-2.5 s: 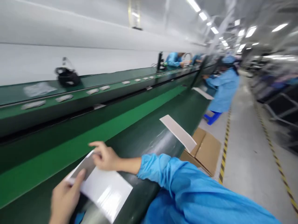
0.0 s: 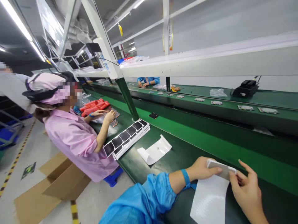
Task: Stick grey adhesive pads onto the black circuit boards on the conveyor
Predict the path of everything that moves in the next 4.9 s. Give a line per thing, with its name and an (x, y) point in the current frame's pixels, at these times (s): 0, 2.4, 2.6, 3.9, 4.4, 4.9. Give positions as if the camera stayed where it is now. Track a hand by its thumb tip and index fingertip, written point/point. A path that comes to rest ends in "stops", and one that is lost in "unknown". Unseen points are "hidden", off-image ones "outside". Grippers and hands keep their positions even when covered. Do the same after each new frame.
white backing sheet with grey adhesive pads: (213, 192) (218, 196) (217, 195) (196, 209) hidden hidden
left hand: (224, 172)/(221, 172) (228, 173)/(225, 172) (228, 172)/(225, 172) (221, 202)/(216, 208) unknown
right hand: (228, 172)/(240, 163) (231, 177)/(245, 163) (230, 176)/(244, 163) unknown

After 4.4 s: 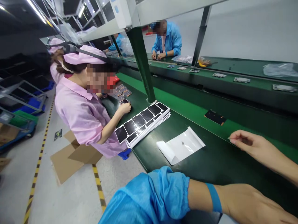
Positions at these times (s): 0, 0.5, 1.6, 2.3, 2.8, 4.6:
right hand: (230, 140)/(232, 142) (231, 126)/(232, 128) (234, 127)/(231, 126) (248, 135)/(243, 132) (256, 139)/(252, 136) outside

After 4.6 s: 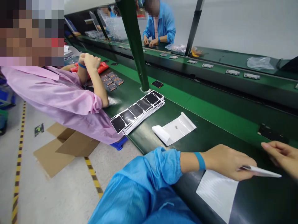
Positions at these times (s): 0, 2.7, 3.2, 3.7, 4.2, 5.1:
white backing sheet with grey adhesive pads: (223, 188) (242, 200) (251, 189) (250, 178) (246, 183) (236, 187)
left hand: (256, 172)/(252, 171) (288, 194)/(256, 178) (286, 175)/(268, 167) (266, 160)/(258, 162) (266, 164)/(245, 163) (266, 170)/(244, 166)

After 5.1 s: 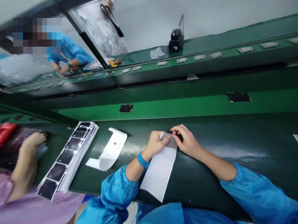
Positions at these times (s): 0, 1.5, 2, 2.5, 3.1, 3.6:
white backing sheet with grey adhesive pads: (161, 166) (151, 182) (150, 183) (149, 182) (146, 161) (143, 153)
left hand: (171, 137)/(164, 143) (167, 157)/(164, 158) (167, 157)/(164, 157) (166, 156)/(163, 158) (147, 132)/(148, 137) (148, 129)/(147, 129)
right hand: (175, 135)/(172, 133) (136, 110)/(133, 103) (141, 110)/(137, 103) (146, 109)/(141, 103) (146, 106)/(149, 96) (151, 110)/(153, 110)

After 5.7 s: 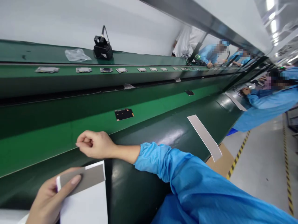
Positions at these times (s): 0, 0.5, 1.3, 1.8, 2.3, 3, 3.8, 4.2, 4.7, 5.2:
white backing sheet with grey adhesive pads: (85, 200) (84, 212) hidden hidden hidden outside outside outside (79, 209) (75, 215)

